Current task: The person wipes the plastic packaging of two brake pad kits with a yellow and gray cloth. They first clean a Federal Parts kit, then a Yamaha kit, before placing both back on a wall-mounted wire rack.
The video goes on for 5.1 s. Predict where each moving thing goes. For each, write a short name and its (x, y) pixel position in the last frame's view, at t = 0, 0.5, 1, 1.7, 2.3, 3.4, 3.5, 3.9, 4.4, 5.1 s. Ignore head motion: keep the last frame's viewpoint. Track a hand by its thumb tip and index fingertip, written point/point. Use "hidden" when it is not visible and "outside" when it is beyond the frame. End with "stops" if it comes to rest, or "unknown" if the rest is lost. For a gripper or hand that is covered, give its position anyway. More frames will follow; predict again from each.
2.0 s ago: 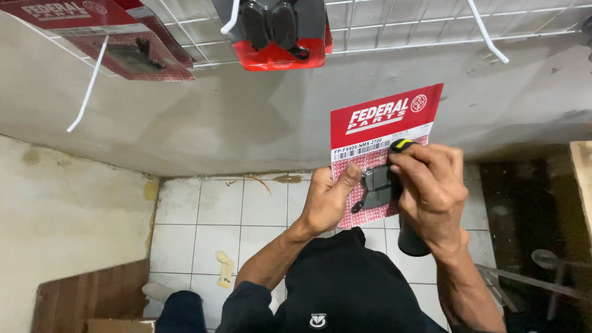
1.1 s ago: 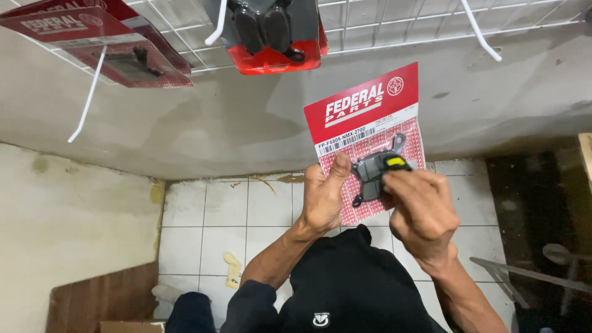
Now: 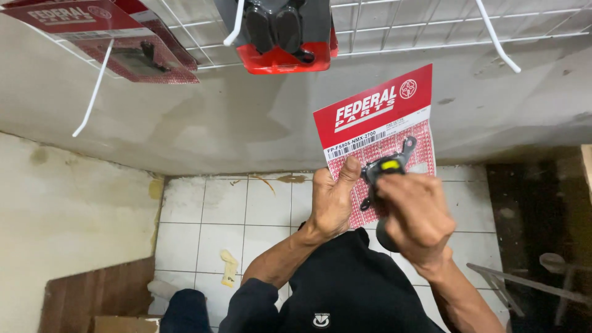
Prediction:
red Federal Parts brake pad package: (380, 149) (372, 142) (365, 142) (373, 166) (375, 167) (390, 175) (392, 178) (387, 182) stops
yellow and gray cloth: (387, 183) (385, 188) (382, 190) (362, 185) (383, 181) (419, 185) (416, 183) (428, 157) (413, 179) (430, 160)
left hand: (355, 145)/(365, 177) (348, 138)/(364, 167) (339, 154)/(354, 159) (349, 151)/(357, 181) (358, 146)/(365, 185) (361, 178)/(376, 175) (361, 180)/(373, 182) (363, 188)/(370, 196) (369, 168)/(357, 204) (368, 177)/(353, 210)
right hand: (396, 186)/(374, 186) (385, 200)/(365, 199) (379, 191)/(378, 178) (354, 224)/(359, 165) (389, 176)/(393, 154) (431, 152)/(432, 147) (415, 156)/(432, 146) (430, 132)/(442, 130) (415, 146)/(416, 153) (445, 121)/(444, 136)

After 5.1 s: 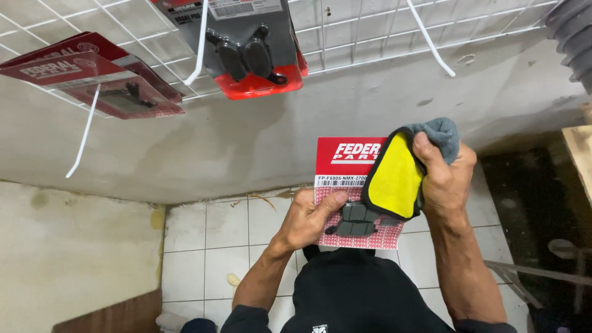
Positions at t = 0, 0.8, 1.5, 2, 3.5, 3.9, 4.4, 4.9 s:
red Federal Parts brake pad package: (363, 193) (331, 158) (329, 155) (358, 170) (318, 163) (324, 148) (350, 170) (341, 168)
yellow and gray cloth: (407, 168) (369, 213) (372, 202) (402, 185) (377, 204) (360, 222) (415, 194) (409, 179)
left hand: (348, 191)/(337, 224) (311, 160)/(329, 178) (311, 156)/(324, 160) (343, 171)/(341, 206) (304, 168)/(310, 200) (306, 169)/(322, 170) (228, 216)/(299, 175) (308, 193)/(316, 176)
right hand: (416, 130)/(417, 145) (379, 186)/(378, 191) (383, 176)/(382, 179) (378, 164)/(391, 153) (365, 183)/(374, 178) (353, 196)/(358, 200) (408, 182)/(410, 178) (405, 162)/(406, 155)

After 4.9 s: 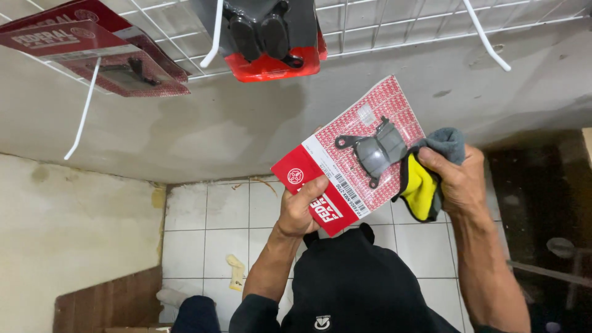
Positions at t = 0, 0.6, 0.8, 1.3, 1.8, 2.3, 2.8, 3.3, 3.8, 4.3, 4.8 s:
red Federal Parts brake pad package: (356, 159) (361, 145) (370, 146) (360, 137) (344, 142) (361, 164) (347, 180) (329, 173) (352, 166) (328, 179) (322, 165)
yellow and gray cloth: (427, 174) (384, 187) (377, 183) (363, 191) (376, 182) (384, 158) (406, 159) (433, 179) (420, 197) (369, 226) (349, 239)
left hand: (320, 183)/(329, 166) (337, 189)/(333, 164) (355, 186)/(345, 143) (323, 182)/(330, 168) (305, 183)/(314, 158) (339, 201)/(349, 163) (307, 180)/(325, 154) (288, 170)/(305, 137) (292, 152)/(284, 113) (311, 161)/(328, 138) (268, 159)/(330, 125)
right hand: (424, 156)/(425, 149) (359, 165)/(392, 156) (351, 166)/(393, 141) (351, 168)/(375, 154) (364, 152)/(386, 148) (381, 125)/(393, 111) (395, 140)/(398, 126) (434, 167)/(429, 146) (405, 180)/(419, 185) (352, 234)/(357, 218) (349, 254)/(331, 230)

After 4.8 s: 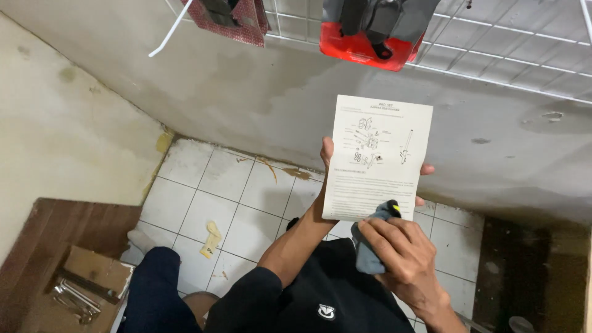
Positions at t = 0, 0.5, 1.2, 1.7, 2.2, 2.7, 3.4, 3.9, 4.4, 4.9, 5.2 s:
red Federal Parts brake pad package: (377, 159) (389, 158) (393, 175) (392, 175) (370, 170) (370, 168) (388, 151) (384, 144) (390, 160) (358, 161) (356, 161)
yellow and gray cloth: (374, 239) (427, 214) (369, 161) (380, 174) (404, 158) (395, 156) (397, 220) (473, 198) (458, 164) (440, 178) (413, 185)
left hand: (327, 133)/(402, 124) (330, 132)/(398, 125) (307, 144)/(352, 139) (301, 152)/(343, 147) (322, 144)/(370, 138) (330, 141)/(380, 136) (406, 176)/(369, 108) (344, 146)/(369, 137) (356, 156)/(380, 139) (318, 161)/(341, 152) (312, 158)/(334, 155)
right hand: (366, 254)/(361, 224) (384, 224)/(451, 196) (348, 185)/(360, 148) (364, 194)/(372, 165) (394, 170)/(400, 142) (384, 161)/(394, 138) (378, 205)/(399, 187) (469, 184)/(488, 182) (449, 159)/(476, 140) (428, 172)/(440, 143) (398, 173)/(403, 157)

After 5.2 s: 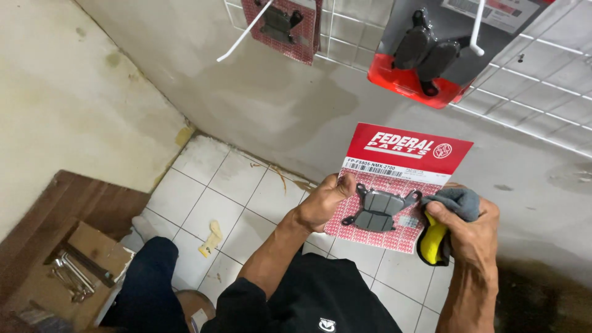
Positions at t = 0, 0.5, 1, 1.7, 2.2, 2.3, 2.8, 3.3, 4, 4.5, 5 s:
red Federal Parts brake pad package: (392, 189) (395, 173) (364, 165) (288, 134) (242, 91) (238, 86) (229, 76) (229, 73) (233, 71) (233, 68) (239, 62)
yellow and gray cloth: (444, 222) (443, 207) (420, 193) (351, 156) (310, 109) (305, 104) (298, 93) (296, 88) (296, 87) (292, 85) (293, 93)
left hand: (352, 178)/(372, 180) (356, 172)/(374, 170) (321, 164)/(337, 157) (242, 141)/(258, 137) (200, 100)/(212, 112) (195, 95)/(211, 100) (186, 83)/(202, 82) (186, 77)/(200, 72) (194, 76)/(203, 65) (199, 73)/(205, 62) (207, 52)/(207, 52)
right hand: (431, 208)/(437, 193) (430, 194)/(440, 180) (405, 179)/(412, 166) (337, 142)/(338, 132) (295, 96)/(294, 87) (290, 90)/(290, 81) (279, 79)/(281, 71) (279, 75)/(281, 67) (278, 74)/(279, 64) (276, 72)/(275, 65) (275, 75)/(284, 70)

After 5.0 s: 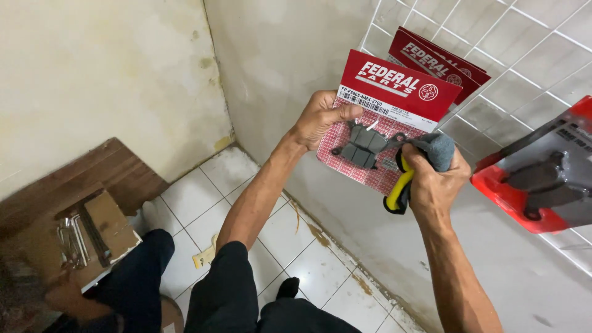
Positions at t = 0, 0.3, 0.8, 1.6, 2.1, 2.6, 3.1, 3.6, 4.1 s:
red Federal Parts brake pad package: (381, 125) (398, 116) (425, 98) (427, 89) (430, 83) (432, 81) (446, 78) (464, 76) (467, 83)
yellow and gray cloth: (414, 169) (417, 166) (434, 150) (444, 155) (446, 174) (431, 192) (478, 280) outside outside
left hand: (363, 108)/(361, 107) (378, 105)/(371, 101) (407, 86)/(393, 61) (408, 77)/(389, 59) (408, 72)/(390, 54) (409, 72)/(390, 55) (408, 74)/(392, 53) (417, 76)/(398, 50) (396, 96)/(385, 70)
right hand: (403, 147)/(416, 147) (410, 144)/(421, 143) (432, 125)/(442, 124) (442, 127)/(453, 130) (447, 148)/(459, 147) (428, 167)/(443, 161) (456, 284)/(482, 236) outside outside

